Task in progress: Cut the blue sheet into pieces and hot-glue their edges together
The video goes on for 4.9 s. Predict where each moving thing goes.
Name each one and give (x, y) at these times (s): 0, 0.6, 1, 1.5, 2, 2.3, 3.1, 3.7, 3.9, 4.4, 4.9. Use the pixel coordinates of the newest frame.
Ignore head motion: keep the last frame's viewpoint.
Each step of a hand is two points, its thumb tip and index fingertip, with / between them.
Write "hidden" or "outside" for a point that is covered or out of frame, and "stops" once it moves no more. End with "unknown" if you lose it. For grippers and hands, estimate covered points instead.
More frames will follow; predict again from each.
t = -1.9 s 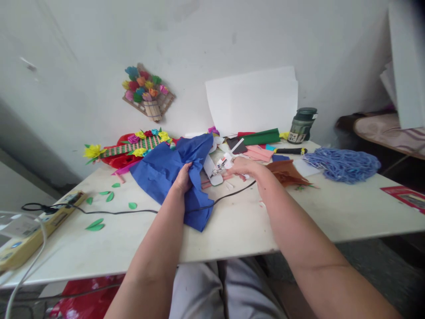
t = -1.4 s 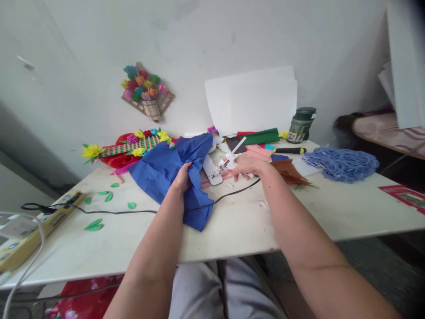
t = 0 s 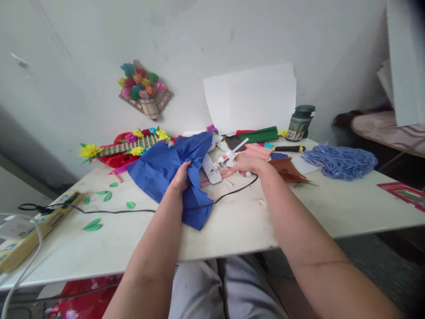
right hand: (229, 175)/(227, 169) (227, 178)/(229, 173) (230, 178)/(233, 172) (237, 174)/(240, 170) (233, 177)/(236, 171) (237, 175)/(241, 170) (239, 169)/(240, 167) (228, 167)/(232, 166) (229, 167)/(233, 166) (234, 169)/(237, 167) (233, 174)/(238, 171)

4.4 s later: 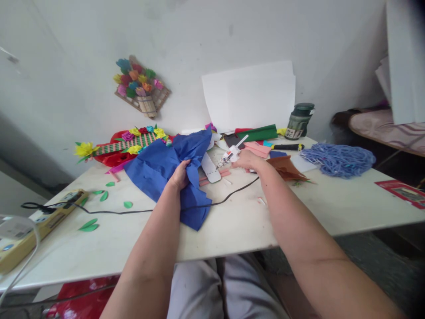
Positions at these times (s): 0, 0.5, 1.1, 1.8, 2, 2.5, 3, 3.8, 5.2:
white hot glue gun: (230, 156) (232, 156) (230, 157) (221, 155) (223, 154) (218, 150) (217, 149) (231, 144) (238, 138)
right hand: (233, 168)/(236, 166) (232, 172)/(237, 169) (229, 172)/(235, 167) (220, 165)/(226, 164) (222, 166)/(228, 164) (213, 164)/(219, 159) (210, 161)/(216, 157) (223, 154)/(228, 157) (234, 139)/(236, 140)

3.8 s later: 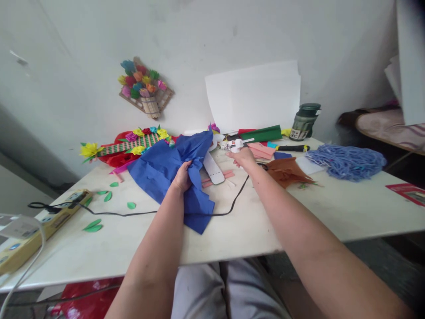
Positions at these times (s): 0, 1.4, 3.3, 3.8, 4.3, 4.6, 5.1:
white hot glue gun: (234, 145) (241, 139) (234, 153) stops
left hand: (192, 162)/(199, 161) (194, 161)/(200, 160) (205, 161)/(209, 167) (211, 171)/(216, 167) unknown
right hand: (226, 155)/(231, 158) (238, 140)/(240, 141) (219, 166)/(212, 164) (219, 166)/(206, 150) (217, 167)/(201, 157) (218, 170)/(212, 172) (215, 189)/(214, 180)

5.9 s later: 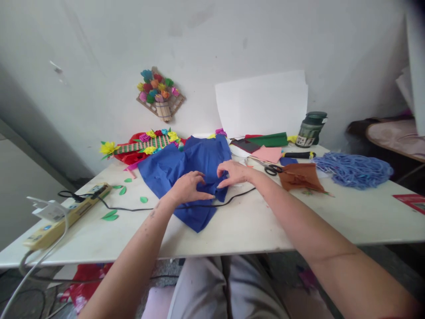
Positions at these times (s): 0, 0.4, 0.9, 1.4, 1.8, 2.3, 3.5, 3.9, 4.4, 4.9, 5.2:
left hand: (211, 198)/(206, 186) (203, 194)/(207, 194) (211, 188)/(208, 193) (218, 180)/(218, 170) (218, 191)/(210, 171) (210, 170)/(212, 165) (208, 167)/(208, 161) (205, 170)/(208, 167) (206, 170)/(207, 164) stops
right hand: (219, 188)/(219, 179) (222, 187)/(222, 188) (218, 182)/(220, 181) (222, 195)/(224, 188) (222, 196)/(225, 187) (217, 171)/(220, 169) (215, 168)/(213, 162) (216, 167)/(213, 163) (210, 165)/(206, 162) (214, 169)/(210, 165) (213, 172)/(210, 165)

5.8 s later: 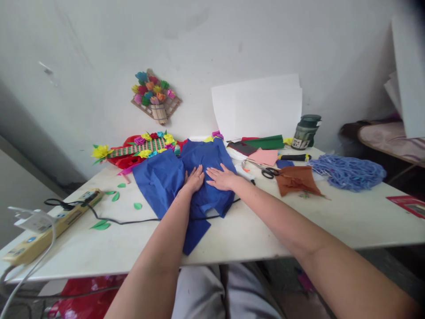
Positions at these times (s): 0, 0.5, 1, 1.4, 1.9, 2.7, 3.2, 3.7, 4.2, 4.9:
blue sheet: (182, 178) (181, 181) (179, 185) (181, 184) (181, 184) (187, 185) (187, 185) (187, 186) (186, 184) (184, 183)
left hand: (203, 174)/(203, 166) (210, 183)/(205, 173) (210, 185)/(203, 172) (218, 187)/(213, 175) (208, 174)/(204, 166) (199, 163)/(191, 158) (193, 164)/(193, 162) (190, 166)/(192, 163) (191, 166)/(188, 159) (206, 176)/(202, 174)
right hand: (208, 183)/(205, 173) (211, 194)/(210, 177) (214, 200)/(211, 178) (213, 200)/(211, 179) (211, 189)/(213, 174) (198, 176)/(202, 166) (200, 173)/(202, 163) unknown

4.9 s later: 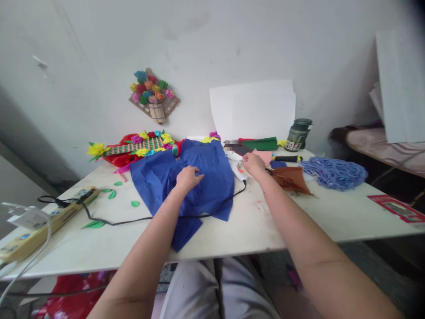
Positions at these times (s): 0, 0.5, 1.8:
right hand: (245, 162)/(243, 159) (229, 170)/(231, 167) (208, 174)/(213, 172)

